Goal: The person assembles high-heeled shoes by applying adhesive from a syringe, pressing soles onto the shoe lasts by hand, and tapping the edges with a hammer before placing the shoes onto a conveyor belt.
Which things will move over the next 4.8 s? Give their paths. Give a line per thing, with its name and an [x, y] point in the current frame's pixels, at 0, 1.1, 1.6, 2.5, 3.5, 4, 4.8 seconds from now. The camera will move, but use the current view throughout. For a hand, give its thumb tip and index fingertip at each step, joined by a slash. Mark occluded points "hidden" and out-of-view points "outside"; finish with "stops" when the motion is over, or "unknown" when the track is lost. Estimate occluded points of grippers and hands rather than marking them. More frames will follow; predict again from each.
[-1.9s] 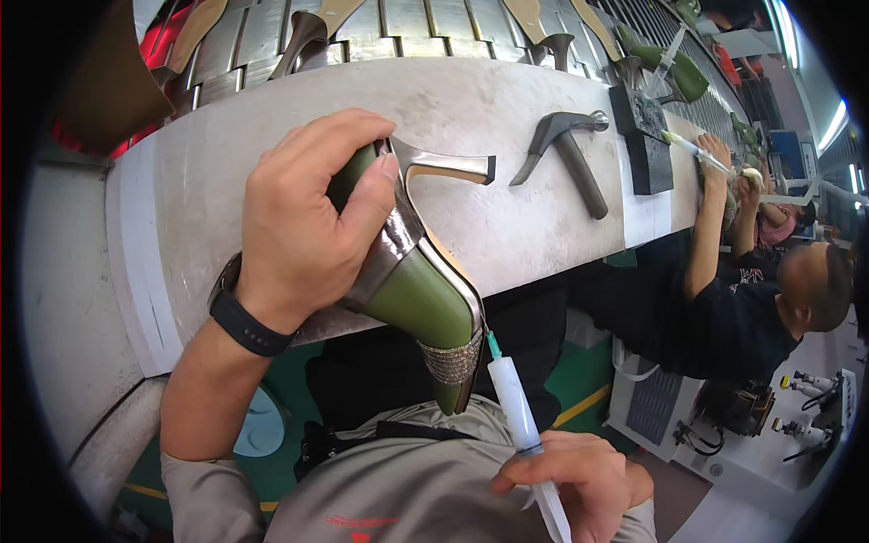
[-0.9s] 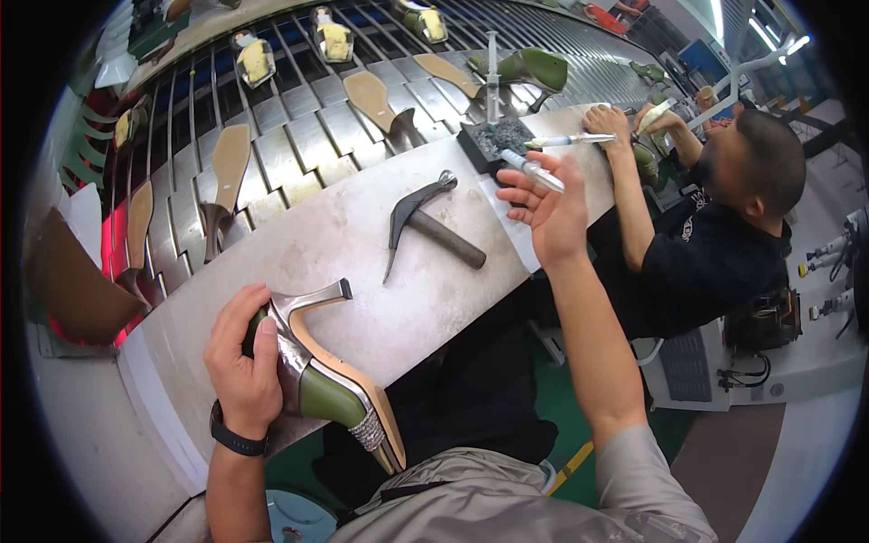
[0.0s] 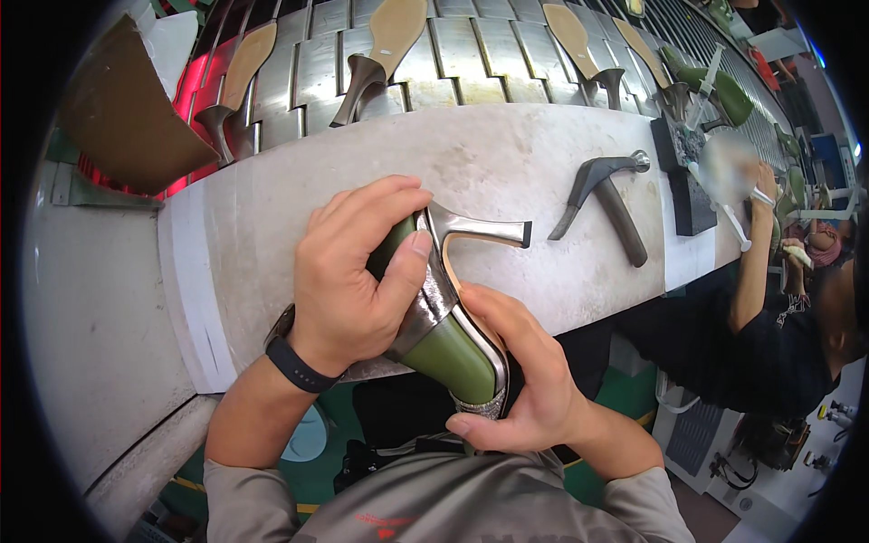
green high-heeled shoe on last with attached sole: [434, 319] [156, 298] [129, 305] stops
green shoe last with rhinestone-strap upper: outside outside outside outside outside [419, 329] [286, 194]
tan sole with metallic high heel: [649, 61] [649, 61] [649, 61] [641, 45] outside [588, 349] [457, 191]
left hand: [413, 236]/[420, 195] [166, 299]/[143, 286] [221, 370]/[150, 367] [430, 258]/[430, 241] [413, 250]/[411, 239] [433, 329]/[452, 333] [186, 173]/[299, 100]
right hand: [455, 409]/[468, 288] [563, 226]/[585, 190] [565, 219]/[584, 186] [657, 81]/[656, 59] outside [621, 356]/[512, 332] [569, 179]/[574, 140]

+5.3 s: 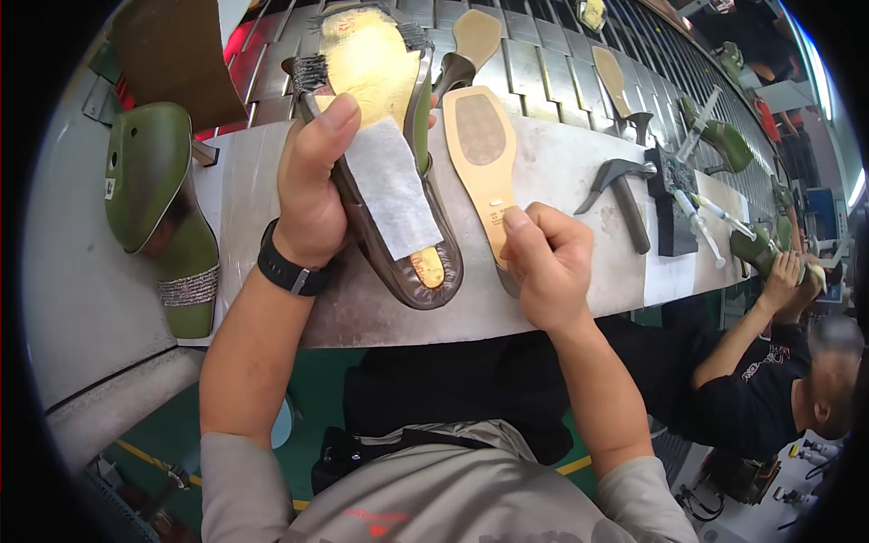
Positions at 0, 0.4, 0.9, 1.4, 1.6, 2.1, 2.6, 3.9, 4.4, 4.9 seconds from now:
green shoe last with rhinestone-strap upper: [380, 163] [372, 160] [366, 159] [410, 175] [454, 224] [595, 333] [526, 349] [598, 356] [576, 328] [573, 279]
tan sole with metallic high heel: [486, 176] [498, 183] [513, 297] [534, 332] [576, 353] [520, 378] [527, 397] [586, 400] [609, 303] [586, 326]
left hand: [329, 96]/[407, 74] [323, 109]/[402, 73] [314, 112]/[408, 79] [447, 254]/[451, 120] [363, 159]/[475, 76] [700, 414]/[640, 197] [585, 520]/[645, 294] [684, 482]/[684, 279] [747, 226]/[680, 141] [674, 392]/[671, 188]
right hand: [516, 204]/[509, 250] [517, 263]/[532, 248] [547, 392]/[505, 322] [511, 383]/[494, 365] [574, 372]/[531, 337] [531, 438]/[484, 446] [536, 452]/[493, 448] [608, 434]/[550, 415] [674, 307]/[597, 311] [648, 337]/[586, 337]

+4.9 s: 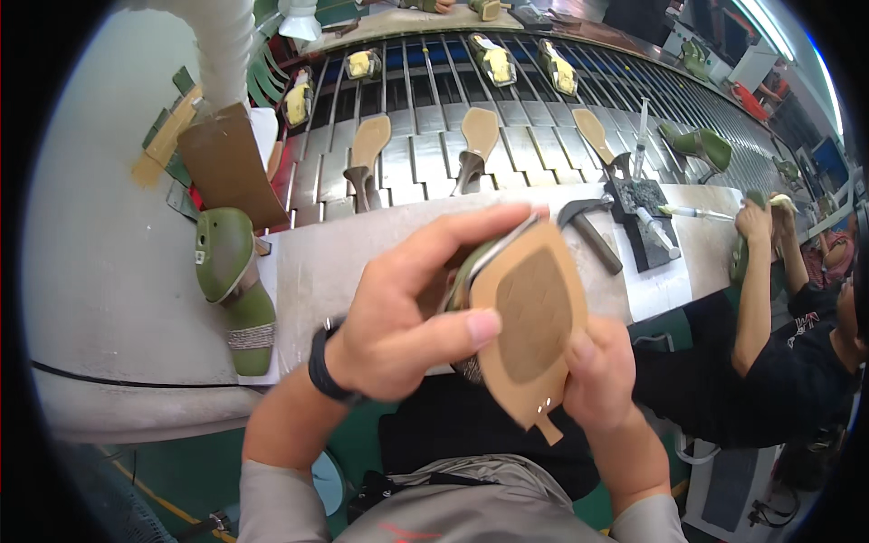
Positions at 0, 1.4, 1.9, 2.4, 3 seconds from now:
green shoe last with rhinestone-strap upper: [472, 278] hidden [435, 283] [446, 252] hidden
tan sole with metallic high heel: [530, 326] [448, 318] [469, 251] [399, 263] [513, 288]
left hand: [500, 312]/[514, 203] [408, 195]/[437, 152] [440, 121]/[472, 104] [358, 151]/[409, 112] [398, 152]/[474, 175]
right hand: [560, 315]/[520, 329] [489, 297]/[479, 337] [490, 260]/[461, 297] [415, 298]/[413, 343] [550, 216]/[540, 193]

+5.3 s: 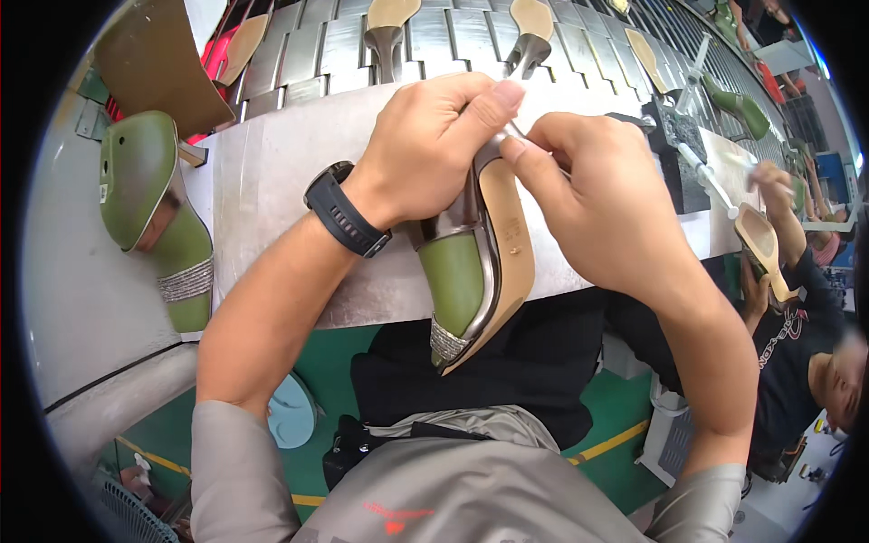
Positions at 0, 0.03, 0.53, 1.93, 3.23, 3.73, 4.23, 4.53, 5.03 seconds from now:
green shoe last with rhinestone-strap upper: [458, 258] [455, 256] [438, 257] [462, 251] [417, 202] [415, 206] [422, 202] [436, 190] [444, 194]
tan sole with metallic high heel: [505, 238] [504, 236] [487, 251] [512, 233] [441, 232] [426, 255] [426, 252] [442, 245] [445, 254]
left hand: [509, 88]/[503, 121] [511, 89]/[503, 121] [490, 91]/[490, 117] [503, 78]/[505, 107] [409, 297]/[349, 192] [429, 295]/[405, 197] [432, 288]/[411, 207] [434, 283]/[432, 186] [435, 285]/[439, 197]
right hand: [515, 148]/[553, 178] [515, 148]/[553, 178] [501, 194]/[535, 176] [489, 203]/[481, 167] [463, 221]/[471, 143] [442, 260]/[442, 177] [443, 249]/[448, 179] [460, 243]/[459, 157] [459, 245]/[457, 171]

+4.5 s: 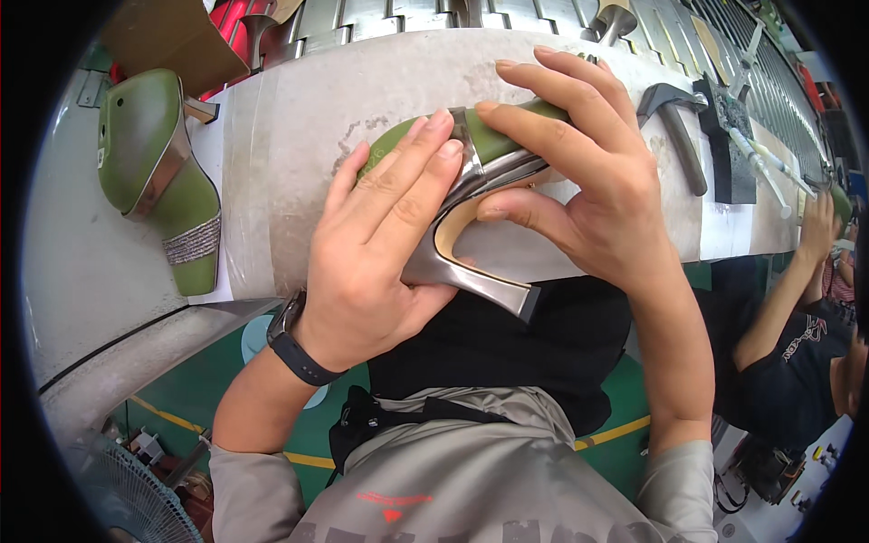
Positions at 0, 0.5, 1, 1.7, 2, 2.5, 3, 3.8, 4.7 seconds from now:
cobbler's hammer: [669, 117] [669, 117] [669, 117] [669, 117] [666, 108] [704, 202] [706, 184] [697, 175] [593, 307]
green shoe last with rhinestone-strap upper: [468, 147] [477, 151] [486, 153] [501, 153] [510, 161] [538, 167] [536, 162] [535, 159] [498, 163]
tan sole with metallic high heel: [472, 210] [476, 221] [492, 223] [506, 215] [524, 216] [571, 177] [570, 150] [572, 139] [509, 214]
left hand: [461, 252]/[464, 140] [462, 255]/[472, 154] [471, 275]/[475, 164] [488, 215]/[496, 104] [497, 225]/[497, 107] [533, 216]/[584, 90] [521, 226]/[573, 95] [517, 226]/[567, 94] [506, 206]/[503, 94]
right hand: [493, 209]/[496, 110] [492, 211]/[494, 126] [510, 216]/[515, 114] [536, 188]/[534, 99] [671, 134]/[685, 94] [656, 173]/[649, 144] [642, 174]/[641, 133] [647, 187]/[627, 139] [529, 297]/[567, 241]

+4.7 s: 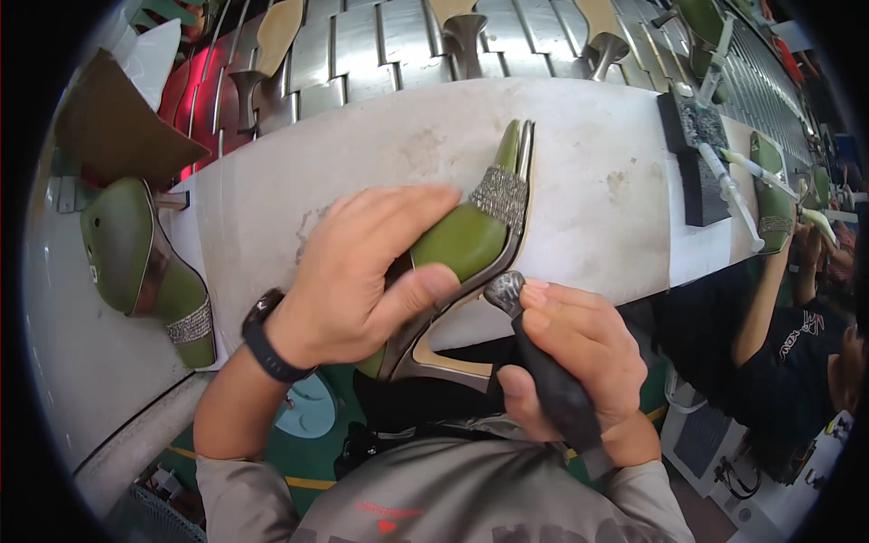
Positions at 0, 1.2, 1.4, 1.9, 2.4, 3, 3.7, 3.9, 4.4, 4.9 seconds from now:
cobbler's hammer: [550, 373] [470, 411] [482, 403] [501, 393] [561, 362] [668, 172] [812, 461] [754, 533] hidden outside
green shoe last with rhinestone-strap upper: [455, 247] [459, 252] [448, 254] [461, 260] [467, 247] [487, 230] [476, 212] [533, 226] [441, 302] [366, 289]
tan sole with metallic high heel: [468, 296] [469, 301] [458, 299] [468, 302] [473, 292] [518, 243] [557, 216] [594, 222] [563, 358] [585, 402]
left hand: [465, 290]/[456, 170] [453, 261]/[448, 201] [431, 242]/[439, 196] [438, 234]/[447, 195] [462, 240]/[453, 177] [502, 262]/[490, 143] [596, 267]/[610, 38] [637, 256]/[630, 33] [566, 297]/[679, 181] [586, 351]/[688, 283]
right hand: [495, 363]/[522, 319] [448, 387]/[447, 361] [452, 382]/[454, 349] [467, 379]/[482, 336] [497, 363]/[497, 316] [599, 142]/[585, 133] [769, 430]/[819, 334] [635, 501]/[732, 464] unknown

